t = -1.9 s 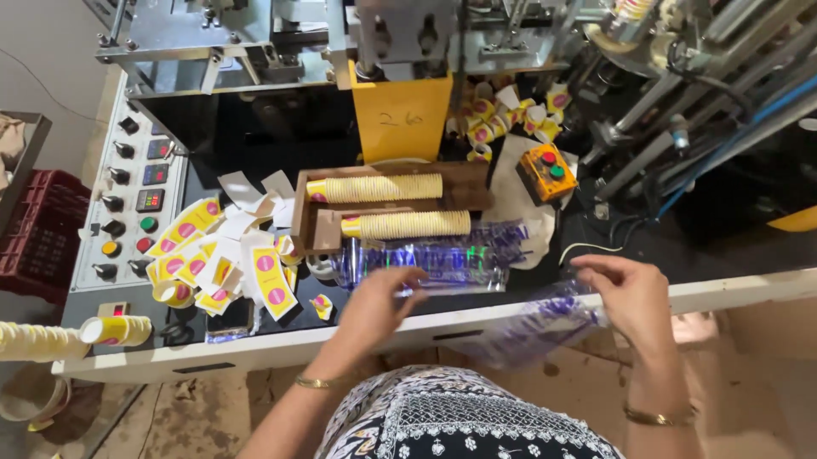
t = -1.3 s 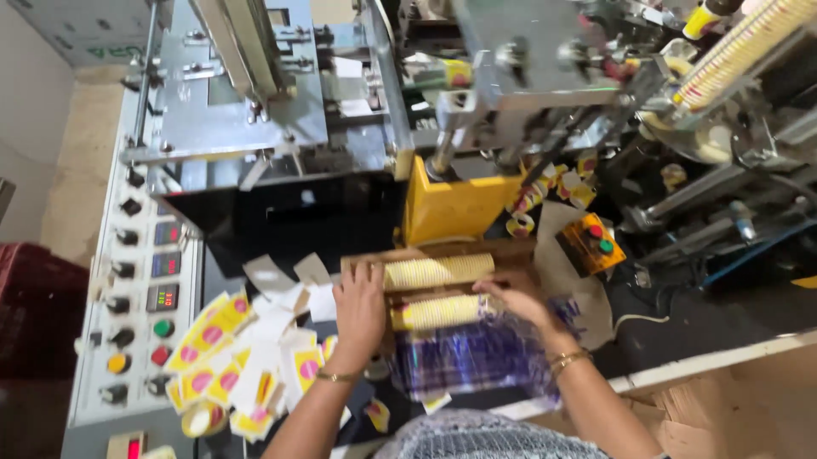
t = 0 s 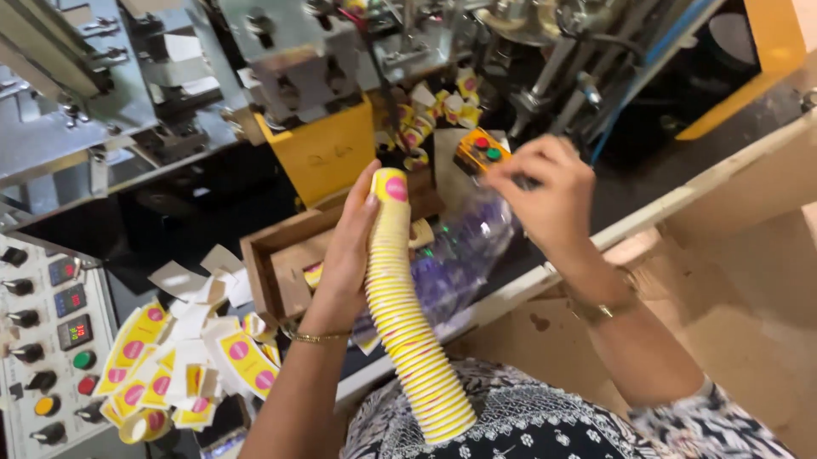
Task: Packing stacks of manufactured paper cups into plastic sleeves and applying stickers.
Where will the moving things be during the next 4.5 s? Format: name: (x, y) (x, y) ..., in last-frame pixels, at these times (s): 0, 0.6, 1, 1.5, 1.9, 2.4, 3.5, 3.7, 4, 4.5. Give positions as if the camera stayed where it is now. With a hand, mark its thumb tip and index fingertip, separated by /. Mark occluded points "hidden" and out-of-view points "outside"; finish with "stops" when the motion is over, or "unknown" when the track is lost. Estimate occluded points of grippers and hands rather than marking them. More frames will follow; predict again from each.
long stack of yellow paper cups: (398, 312) (534, 368) (562, 414) (517, 446) outside outside outside outside outside (500, 456)
clear plastic sleeve with purple print: (462, 255) (502, 195) (491, 249) (466, 296) (442, 413) outside (473, 414) (482, 440) (486, 422) (488, 426)
left hand: (374, 197)/(378, 166) (511, 258)/(484, 210) (469, 313)/(453, 301) (447, 389)/(449, 400) outside (497, 442)/(505, 432) (466, 390)/(477, 398) (476, 430)/(481, 418) (492, 439)/(492, 429) (472, 412)/(478, 401)
right hand: (490, 175)/(497, 169) (531, 220)/(536, 212) (530, 292)/(546, 291) (514, 352)/(535, 355) outside (545, 452)/(556, 452) (503, 439)/(488, 441) (497, 406)/(493, 401) (499, 429)/(491, 407) (493, 418)/(494, 404)

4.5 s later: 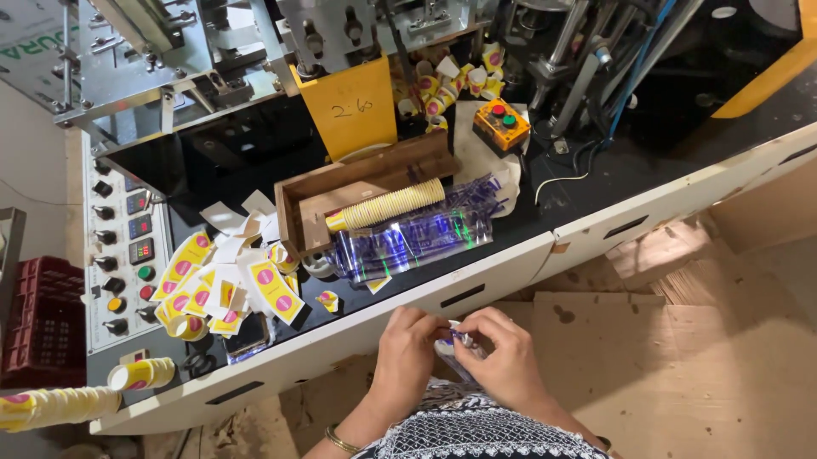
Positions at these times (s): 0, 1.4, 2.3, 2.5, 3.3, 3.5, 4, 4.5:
long stack of yellow paper cups: (452, 360) hidden hidden outside hidden hidden hidden hidden
clear plastic sleeve with purple print: (453, 347) (449, 322) (314, 429) outside hidden hidden hidden hidden
long stack of yellow paper cups: (386, 205) (386, 205) (386, 205) (386, 205) (386, 205) (423, 213) (398, 204) (375, 197)
left hand: (440, 333)/(446, 323) (441, 328)/(447, 328) (299, 434)/(301, 423) outside (358, 244)/(362, 218) (369, 241)/(375, 222) (344, 240)/(345, 212) (326, 262)/(306, 246)
right hand: (459, 341)/(462, 328) (453, 337)/(456, 335) (386, 394)/(379, 390) (394, 397)/(378, 386) (435, 289)/(443, 262) (487, 234)/(491, 234) (450, 209)/(454, 210) (413, 229)/(436, 200)

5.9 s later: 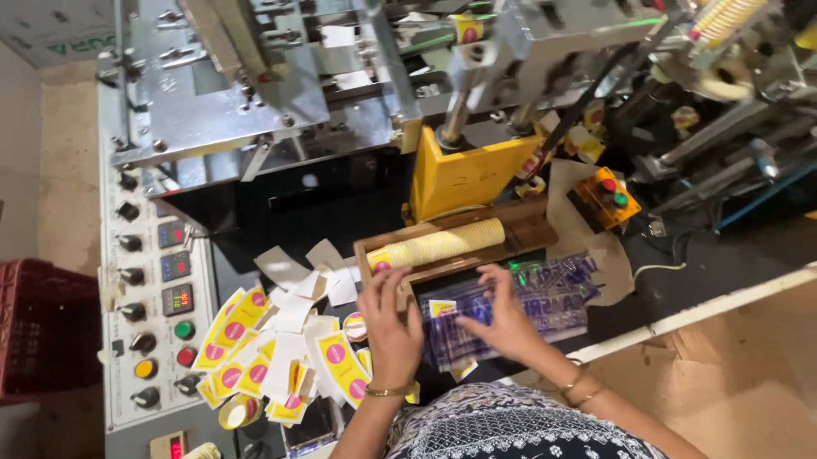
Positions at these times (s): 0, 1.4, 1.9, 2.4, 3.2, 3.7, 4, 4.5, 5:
short stack of yellow paper cups: hidden hidden hidden (516, 222) (510, 223) (521, 229) (541, 273) (493, 269) (508, 259)
right hand: (459, 325)/(481, 269) (618, 344)/(620, 315) (612, 343)/(610, 313) (568, 266)/(590, 226) (496, 245)/(497, 215) (512, 251)/(514, 219) (536, 287)/(540, 257) (501, 297)/(501, 268) (527, 312)/(526, 299)

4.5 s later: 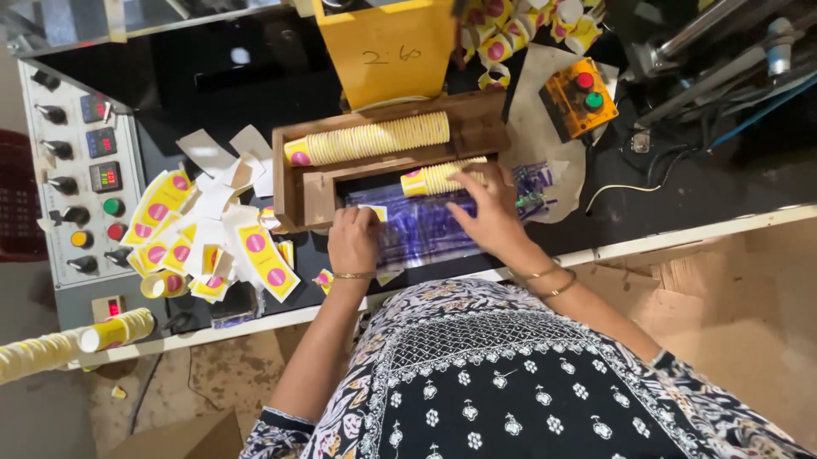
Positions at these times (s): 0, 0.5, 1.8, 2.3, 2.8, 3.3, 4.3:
clear plastic sleeve with purple print: (428, 229) (414, 219) (380, 208) (378, 249) (391, 248) (355, 225) (465, 313)
short stack of yellow paper cups: (442, 177) (456, 163) stops
left hand: (382, 227)/(375, 222) (351, 216)/(354, 214) unknown
right hand: (449, 209)/(450, 176) (472, 226)/(474, 213) (473, 216)/(487, 214) (470, 218)/(483, 178) (392, 269)/(379, 217) (513, 217)/(509, 217) (482, 306)/(484, 298)

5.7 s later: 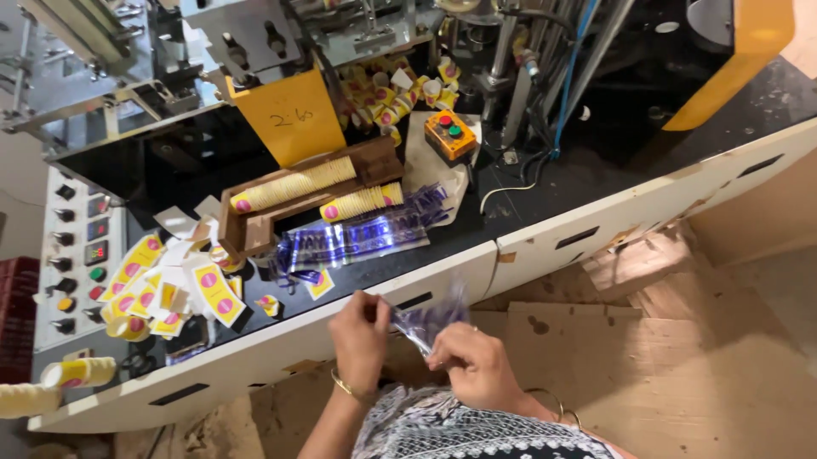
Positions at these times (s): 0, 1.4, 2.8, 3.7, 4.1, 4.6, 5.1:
long stack of yellow paper cups: (292, 185) (298, 195) (351, 263) (396, 259) (417, 261) (505, 354) (521, 332)
clear plastic sleeve with purple print: (428, 321) (404, 254) (393, 189) (364, 150) (412, 236) (505, 356) (524, 320)
left hand: (393, 301)/(388, 304) (259, 212)/(258, 201) (333, 166)/(351, 145) (358, 203)/(354, 190) (388, 309)/(372, 311) (503, 333)/(489, 320) (526, 311)/(520, 306)
right hand: (454, 350)/(444, 349) (365, 203)/(367, 206) (395, 147)/(406, 142) (403, 207)/(419, 210) (449, 329)/(458, 333) (525, 369)/(542, 367) (543, 336)/(551, 334)

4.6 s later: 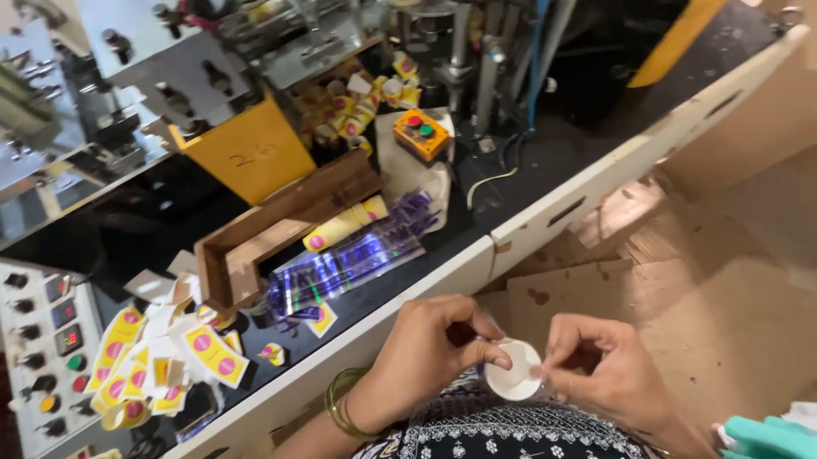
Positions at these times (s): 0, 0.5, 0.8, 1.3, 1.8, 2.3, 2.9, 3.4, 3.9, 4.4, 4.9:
long stack of yellow paper cups: (513, 370) (523, 335) (501, 356) (416, 377) (370, 446) (311, 435) (322, 438) (368, 424) (359, 423) (350, 421) (341, 420)
clear plastic sleeve with purple print: (513, 372) (523, 322) (504, 355) (416, 377) (369, 443) (313, 440) (322, 437) (366, 415) (376, 378) (370, 380) (340, 417)
left hand: (506, 353)/(489, 341) (524, 316)/(517, 312) (494, 332)/(492, 329) (390, 392)/(396, 374) (342, 450)/(348, 414) outside/(285, 438) (311, 411)/(324, 418) (342, 407)/(347, 400) (364, 382)/(364, 374) (364, 379)/(367, 377) (301, 416)/(302, 414)
right hand: (536, 377)/(552, 370) (545, 331)/(552, 327) (522, 326)/(522, 313) (437, 358)/(430, 352) (391, 410)/(386, 403) (347, 426)/(339, 421) outside (355, 409)/(348, 388) (380, 388)/(384, 379) (365, 415)/(380, 394) (371, 413)/(392, 405)

